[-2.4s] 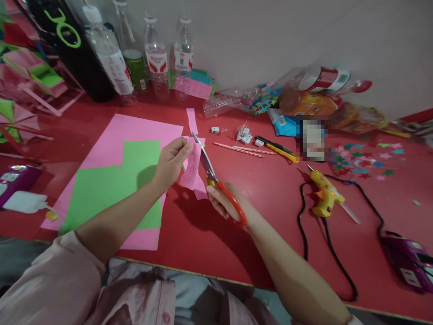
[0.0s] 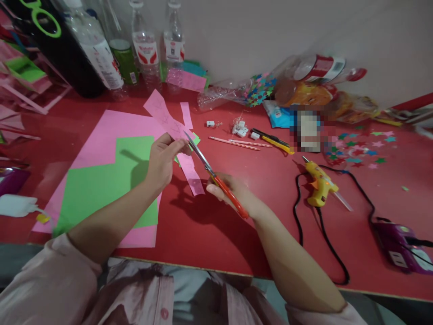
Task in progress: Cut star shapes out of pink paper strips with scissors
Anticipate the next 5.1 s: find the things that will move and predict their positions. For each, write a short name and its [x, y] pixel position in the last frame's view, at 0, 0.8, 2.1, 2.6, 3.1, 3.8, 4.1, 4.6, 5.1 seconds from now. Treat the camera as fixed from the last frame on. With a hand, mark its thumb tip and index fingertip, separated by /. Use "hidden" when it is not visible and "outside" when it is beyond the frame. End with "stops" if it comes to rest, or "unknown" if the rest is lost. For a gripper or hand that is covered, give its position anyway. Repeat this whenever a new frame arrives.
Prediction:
long pink paper strip: [166, 118] [167, 132] [165, 125] [165, 125] [170, 140] [172, 142] stops
left hand: [185, 140]/[185, 142] [192, 145]/[193, 151] [188, 145]/[188, 153] [188, 145]/[186, 156] [184, 142]/[183, 149] [187, 141]/[188, 153] [187, 140]/[187, 152] [186, 142]/[188, 151] [189, 147]/[187, 162]
right hand: [201, 187]/[216, 190] [205, 183]/[212, 193] [206, 179]/[217, 193] [206, 181]/[217, 192] [211, 176]/[214, 191] [208, 175]/[209, 191] [209, 175]/[211, 192] [208, 174]/[212, 191] [210, 171]/[213, 188]

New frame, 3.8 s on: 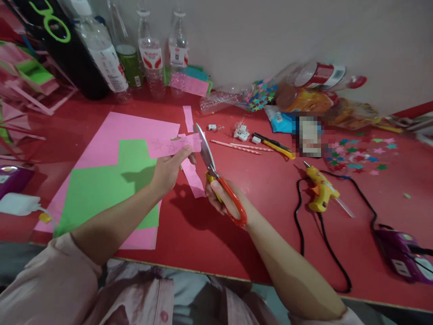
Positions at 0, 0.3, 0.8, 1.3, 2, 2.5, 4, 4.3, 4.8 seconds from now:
red and yellow handled scissors: [214, 175] [214, 175] [215, 175] [219, 172] [243, 160] [213, 179] stops
long pink paper strip: [175, 145] [174, 145] [174, 145] [177, 147] [221, 157] [187, 114] [195, 114] stops
left hand: [189, 144]/[190, 157] [189, 143]/[189, 155] [188, 145]/[190, 155] [191, 151]/[189, 165] [214, 178]/[212, 184] [184, 144]/[186, 151] [188, 145]/[189, 152] stops
right hand: [210, 178]/[210, 194] [210, 179]/[212, 195] [210, 178]/[213, 194] [211, 175]/[214, 191] [218, 172]/[223, 180] [203, 189]/[216, 195] [206, 184]/[216, 197] stops

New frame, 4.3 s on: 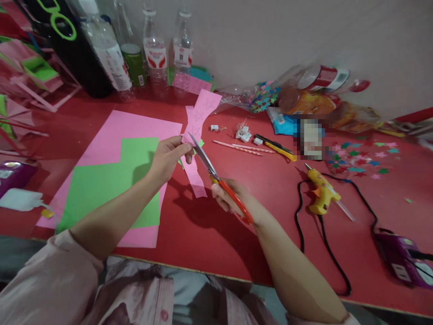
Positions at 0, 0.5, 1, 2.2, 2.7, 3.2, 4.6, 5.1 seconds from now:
long pink paper strip: [200, 114] [200, 115] [200, 115] [180, 117] [180, 118] [180, 119] [215, 134] [215, 136]
right hand: [209, 183]/[219, 197] [208, 184]/[220, 197] [208, 182]/[220, 198] [207, 182]/[210, 196] [208, 180]/[208, 197] [207, 181]/[212, 199] [208, 184]/[216, 199] [208, 184]/[218, 198]

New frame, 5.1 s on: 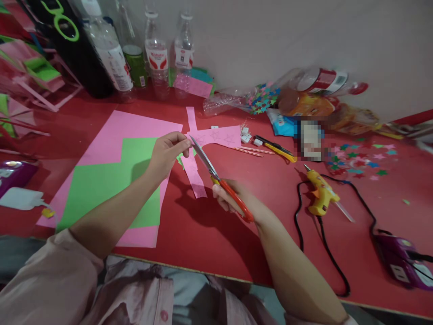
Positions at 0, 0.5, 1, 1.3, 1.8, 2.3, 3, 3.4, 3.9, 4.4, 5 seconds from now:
long pink paper strip: [215, 136] [216, 134] [215, 140] [215, 143] [214, 143] [214, 142] [214, 128] [210, 119] [207, 117] stops

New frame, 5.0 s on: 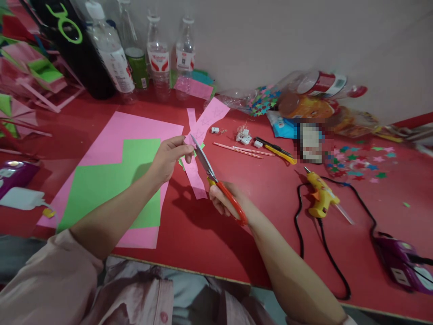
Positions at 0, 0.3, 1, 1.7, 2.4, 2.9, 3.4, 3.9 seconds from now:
red and yellow handled scissors: [214, 181] [214, 181] [214, 180] [233, 165] [245, 162] [241, 163] [237, 166] [214, 179]
long pink paper strip: [206, 119] [207, 120] [208, 126] [195, 149] stops
small pink paper piece: hidden hidden hidden [207, 180] [219, 177] [217, 176] [213, 168] [191, 143]
left hand: [192, 148]/[190, 153] [192, 148]/[190, 153] [194, 150]/[191, 154] [204, 185]/[196, 187] [215, 185]/[211, 183] [216, 180]/[210, 180] [211, 167]/[207, 170] [188, 142]/[187, 145]
right hand: [205, 185]/[215, 199] [205, 183]/[217, 198] [205, 183]/[215, 200] [215, 174]/[221, 186] [222, 174]/[228, 182] [221, 173]/[225, 181] [220, 172]/[225, 185] [201, 190]/[216, 195]

